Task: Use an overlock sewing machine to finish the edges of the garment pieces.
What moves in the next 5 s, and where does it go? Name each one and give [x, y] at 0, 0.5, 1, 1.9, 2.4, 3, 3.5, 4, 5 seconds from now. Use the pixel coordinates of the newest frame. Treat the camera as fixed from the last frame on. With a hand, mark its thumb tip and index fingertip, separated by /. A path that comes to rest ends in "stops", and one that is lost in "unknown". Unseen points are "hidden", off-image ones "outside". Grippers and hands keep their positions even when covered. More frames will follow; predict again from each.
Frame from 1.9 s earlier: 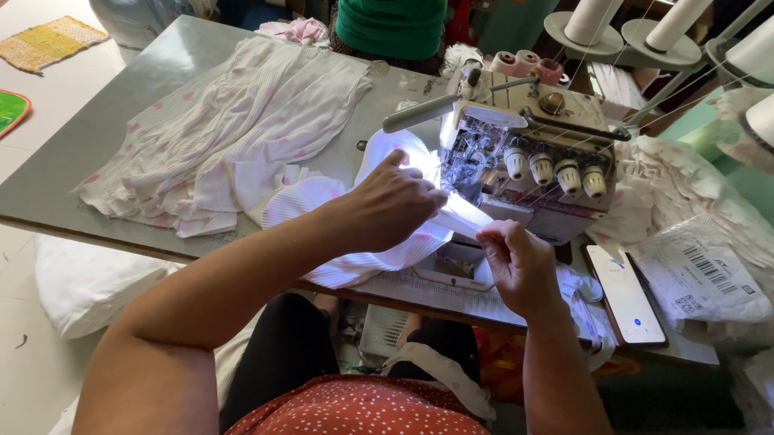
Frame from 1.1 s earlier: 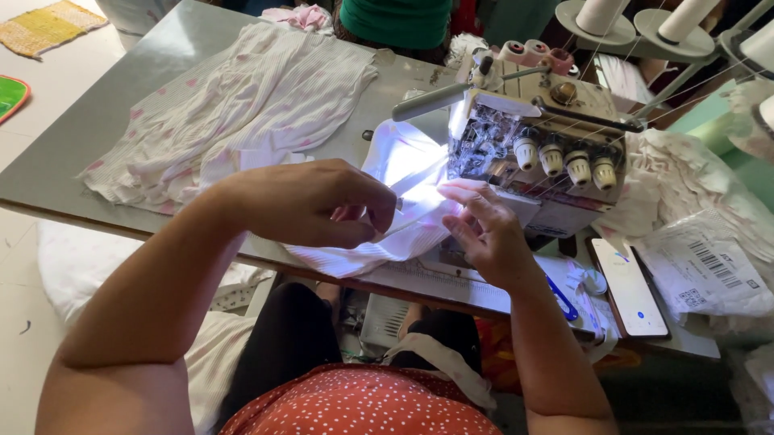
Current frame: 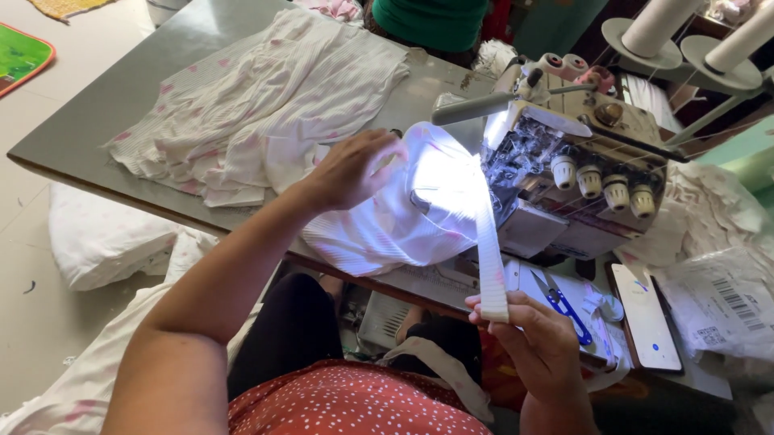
white garment with pink hearts: [381, 217] [377, 221] [370, 196] [404, 208] [412, 230] [400, 231] [379, 223] [400, 176] [386, 195]
left hand: [390, 168]/[400, 163] [387, 168]/[404, 144] [416, 247]/[449, 230] [425, 290]/[425, 290] [374, 220]/[376, 215] [364, 228]/[367, 240] [373, 193]/[380, 193] [414, 217]/[420, 212] [456, 242]/[464, 234]
right hand: [497, 324]/[482, 313] [479, 265]/[469, 251] [415, 281]/[412, 274] [444, 310]/[437, 299] [451, 269]/[451, 267] [445, 218]/[455, 214] [452, 209]/[452, 208] [472, 270]/[470, 268] [475, 253]/[472, 244]

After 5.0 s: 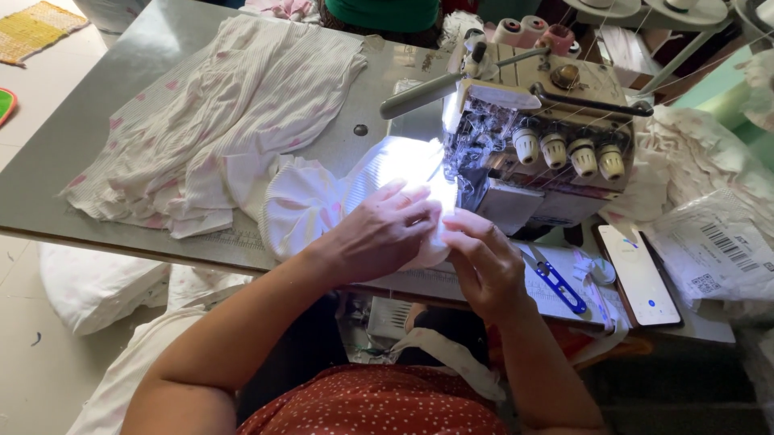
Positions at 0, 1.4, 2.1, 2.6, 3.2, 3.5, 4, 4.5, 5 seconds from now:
white garment with pink hearts: [345, 199] [340, 198] [363, 209] [353, 186] [347, 198] [353, 197] [363, 172] [378, 170] [357, 159]
left hand: [426, 235]/[434, 225] [414, 237]/[420, 236] [405, 176]/[411, 179] [401, 243]/[408, 254] [441, 274]/[447, 262] [408, 221]/[416, 222] [405, 210]/[436, 193] [402, 203]/[414, 169] [307, 171]/[307, 150]
right hand: [443, 244]/[438, 236] [444, 277]/[428, 273] [448, 202]/[447, 204] [433, 218]/[425, 219] [440, 263]/[434, 261] [434, 289]/[430, 281] [445, 218]/[448, 213] [447, 206]/[449, 200] [450, 213]/[445, 211]

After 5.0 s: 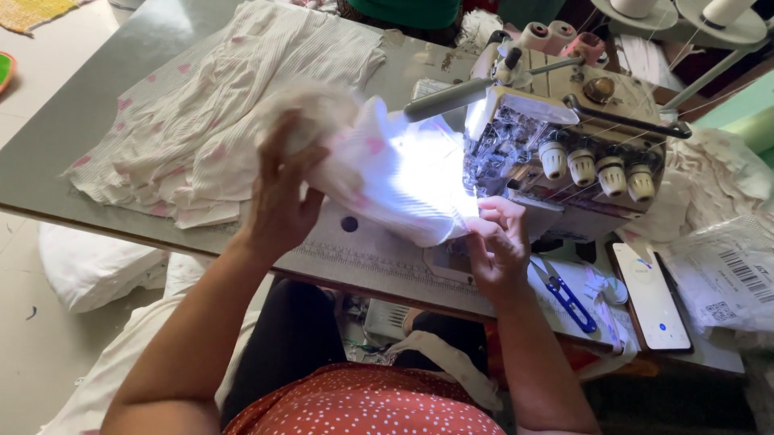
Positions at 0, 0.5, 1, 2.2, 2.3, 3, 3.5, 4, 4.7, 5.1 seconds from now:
white garment with pink hearts: [375, 163] [363, 196] [370, 205] [357, 225] [359, 224] [369, 239] [366, 232] [364, 233] [334, 208] [343, 203]
left hand: [321, 172]/[324, 151] [357, 153]/[396, 133] [388, 171]/[391, 166] [361, 197]/[355, 199] [349, 187]/[367, 178] [362, 242]/[358, 237] [342, 338]/[348, 332] [353, 348]/[366, 346] [431, 225]/[432, 222] [443, 248]/[458, 217]
right hand: [467, 226]/[463, 223] [465, 232]/[459, 232] [464, 232]/[457, 237] [454, 243]/[448, 238] [453, 239]/[446, 233] [455, 241]/[444, 238] [442, 240]/[437, 234] [442, 236]/[437, 230] [463, 267]/[458, 270] [461, 259]/[461, 257]

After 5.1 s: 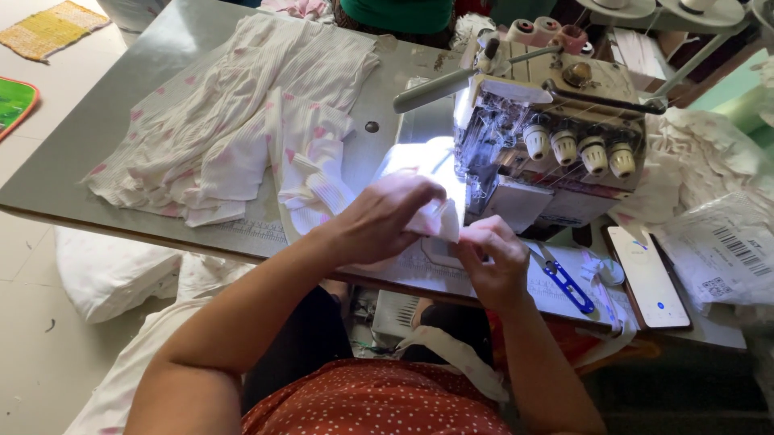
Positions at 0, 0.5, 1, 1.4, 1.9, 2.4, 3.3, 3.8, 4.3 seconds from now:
white garment with pink hearts: [339, 187] [340, 168] [371, 174] [354, 188] [356, 181] [352, 182] [350, 188] [349, 168] [346, 168]
left hand: [435, 226]/[447, 194] [421, 181]/[408, 159] [372, 223]/[366, 228] [383, 279]/[357, 284] [361, 227]/[343, 249] [365, 232]/[347, 257] [434, 226]/[438, 222] [414, 189]/[455, 179] [417, 176]/[443, 173]
right hand: [453, 237]/[453, 235] [460, 189]/[459, 186] [462, 187]/[461, 186] [463, 192]/[458, 186] [428, 225]/[432, 217] [426, 226]/[425, 221] [453, 287]/[443, 280] [455, 243]/[450, 238] [464, 206]/[462, 205]

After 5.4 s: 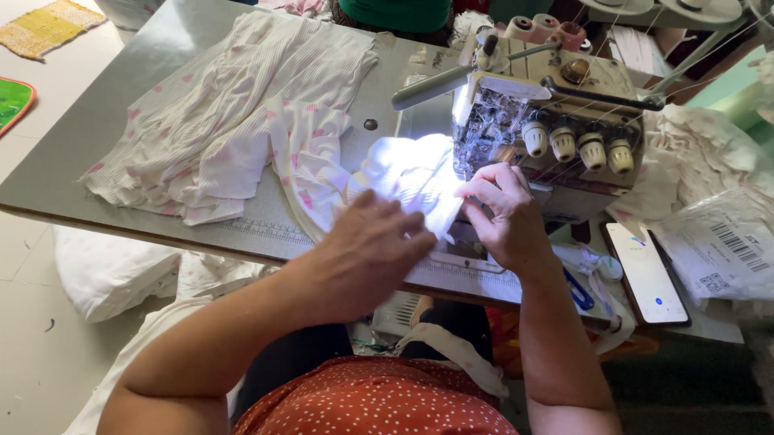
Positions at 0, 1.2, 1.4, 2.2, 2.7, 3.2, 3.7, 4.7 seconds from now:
white garment with pink hearts: [351, 181] [351, 158] [346, 166] [359, 176] [351, 149] [336, 146] [337, 164] [323, 171]
blue thread snips: [574, 289] [574, 289] [574, 289] [574, 289] [574, 289] [547, 265] [533, 265] [554, 267]
left hand: [413, 245]/[420, 254] [422, 200]/[432, 169] [452, 229]/[432, 196] [448, 239]/[465, 211] [432, 154]/[444, 153] [401, 171]/[395, 161] [425, 156]/[417, 159] [355, 204]/[355, 206]
right hand: [461, 200]/[462, 196] [451, 198]/[458, 194] [454, 201]/[453, 190] [461, 233]/[457, 224] [456, 199]/[457, 186] [546, 278]/[544, 259] [541, 260]/[526, 244] [536, 271]/[546, 244]

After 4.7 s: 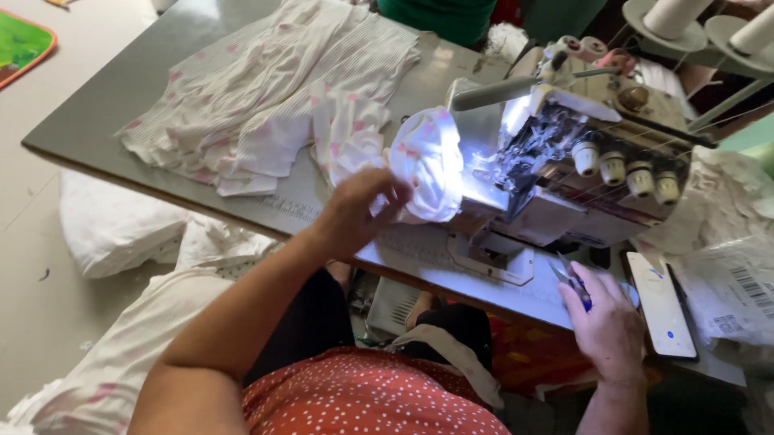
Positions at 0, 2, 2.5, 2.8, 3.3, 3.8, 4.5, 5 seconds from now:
white garment with pink hearts: [381, 163] outside [167, 376] [299, 304] stops
white fabric strip with pink hearts: [452, 349] [452, 349] [452, 349] [452, 349] [449, 358] [456, 354] [435, 312] [413, 254]
right hand: [562, 289]/[574, 264] [174, 338]/[145, 347] [302, 372]/[274, 359] [465, 347]/[463, 344] [471, 374]/[473, 353] [478, 366]/[475, 356] [565, 353]/[559, 354] [504, 361]/[494, 356]

